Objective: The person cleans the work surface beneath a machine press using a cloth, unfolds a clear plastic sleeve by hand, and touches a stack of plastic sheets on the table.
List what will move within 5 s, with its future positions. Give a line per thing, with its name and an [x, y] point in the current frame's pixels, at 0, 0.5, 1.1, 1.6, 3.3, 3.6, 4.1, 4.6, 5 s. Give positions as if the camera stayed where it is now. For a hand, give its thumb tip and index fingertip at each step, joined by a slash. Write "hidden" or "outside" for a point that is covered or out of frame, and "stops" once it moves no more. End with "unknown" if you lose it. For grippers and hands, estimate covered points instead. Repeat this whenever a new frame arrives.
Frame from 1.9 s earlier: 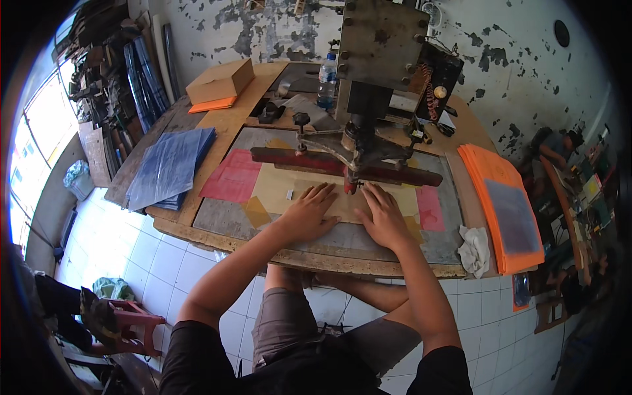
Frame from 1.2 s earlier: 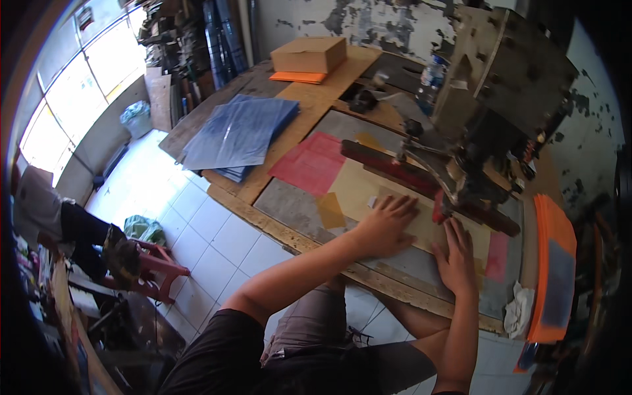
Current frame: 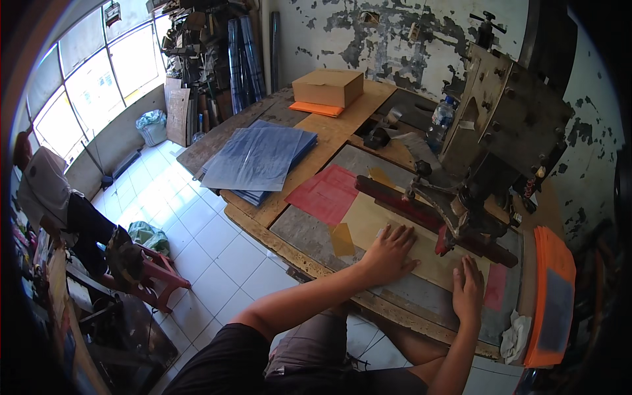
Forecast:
left hand: [417, 263]/[413, 233] [414, 255]/[400, 227] [412, 252]/[394, 224] [424, 276]/[424, 245] [414, 260]/[403, 243] [403, 255]/[399, 242] [338, 272]/[337, 253] stops
right hand: [455, 271]/[466, 257] [462, 272]/[471, 262] [463, 272]/[474, 260] [438, 278]/[449, 255] [464, 269]/[470, 265] [463, 275]/[469, 268] [467, 301]/[473, 291] stops

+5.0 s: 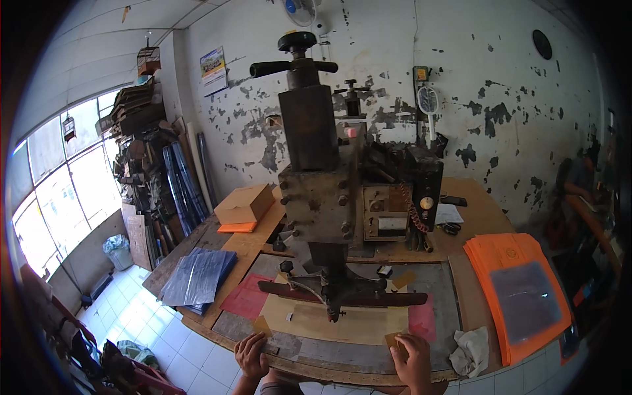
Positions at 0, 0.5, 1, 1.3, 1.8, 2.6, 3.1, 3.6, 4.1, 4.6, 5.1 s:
left hand: [266, 353]/[264, 340] [269, 355]/[267, 341] [273, 358]/[271, 343] [276, 360]/[275, 346] [278, 359]/[279, 347] [276, 356]/[276, 347] [274, 354]/[273, 347] [297, 359]/[293, 344] [308, 352]/[304, 333] unknown
right hand: [392, 348]/[397, 339] [394, 346]/[399, 338] [399, 343]/[404, 336] [402, 342]/[407, 335] [407, 341]/[412, 333] [416, 339]/[419, 337] [409, 344]/[414, 338] [386, 357]/[391, 343] [383, 353]/[390, 336] stops

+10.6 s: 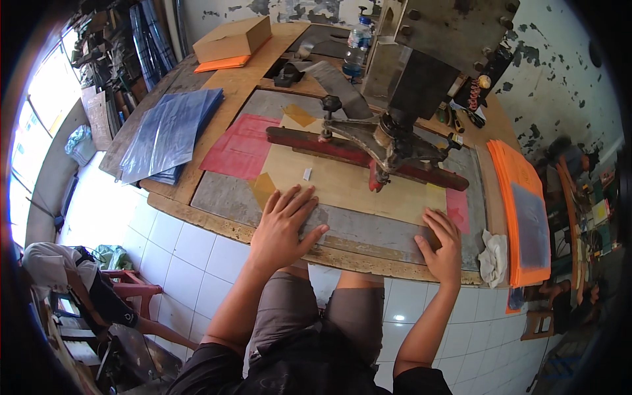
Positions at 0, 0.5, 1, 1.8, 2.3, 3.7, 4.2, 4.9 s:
right hand: [417, 238]/[426, 216] [418, 237]/[425, 216] [419, 236]/[426, 214] [417, 235]/[425, 215] [419, 236]/[425, 216] [423, 237]/[429, 220] [446, 238]/[446, 239] [449, 236]/[447, 238]

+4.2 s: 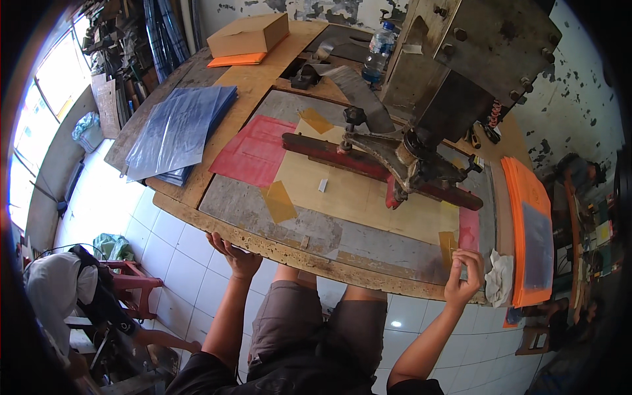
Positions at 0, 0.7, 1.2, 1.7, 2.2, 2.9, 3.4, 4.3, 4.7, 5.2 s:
white cloth: [499, 277] [499, 277] [499, 277] [499, 277] [499, 277] [499, 277] [499, 277] [495, 272] [497, 261] [435, 244]
clear plastic sleeve: [284, 235] [284, 235] [284, 235] [284, 235] [284, 235] [330, 251] [366, 254] [390, 257] [389, 258] [385, 257]
left hand: [258, 240]/[226, 239] [260, 238]/[223, 244] [260, 237]/[222, 245] [261, 237]/[221, 242] [259, 241]/[222, 232] [260, 243]/[221, 233] [255, 245]/[219, 233] [332, 271]/[340, 258] [338, 274]/[343, 263] [336, 274]/[344, 266]
right hand: [456, 257]/[456, 258] [459, 256]/[457, 258] [458, 256]/[456, 258] [453, 256]/[454, 256] [440, 256]/[444, 255] [389, 287]/[382, 271] [396, 291]/[387, 276] [476, 288]/[491, 271] [503, 264]/[507, 249] [435, 249]/[438, 232]

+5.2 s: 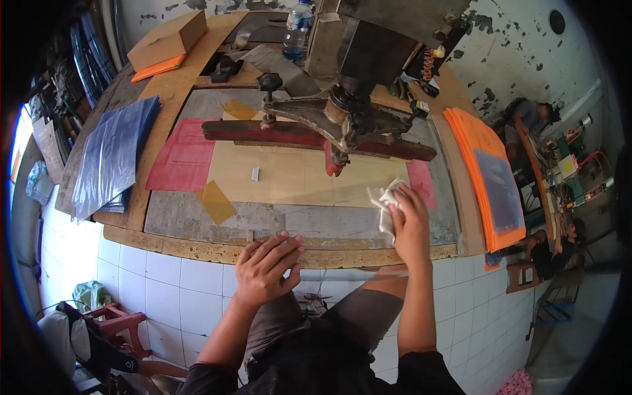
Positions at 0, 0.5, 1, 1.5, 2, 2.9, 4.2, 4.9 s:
white cloth: [388, 206] [358, 195] [281, 219] [329, 208] [327, 231] [367, 243] [360, 241] [310, 232]
right hand: [390, 212]/[389, 194] [363, 196]/[358, 181] [294, 227]/[279, 220] [338, 210]/[326, 199] [336, 244]/[322, 229] [364, 258]/[360, 237] [357, 257]/[356, 236] [307, 241]/[301, 222]

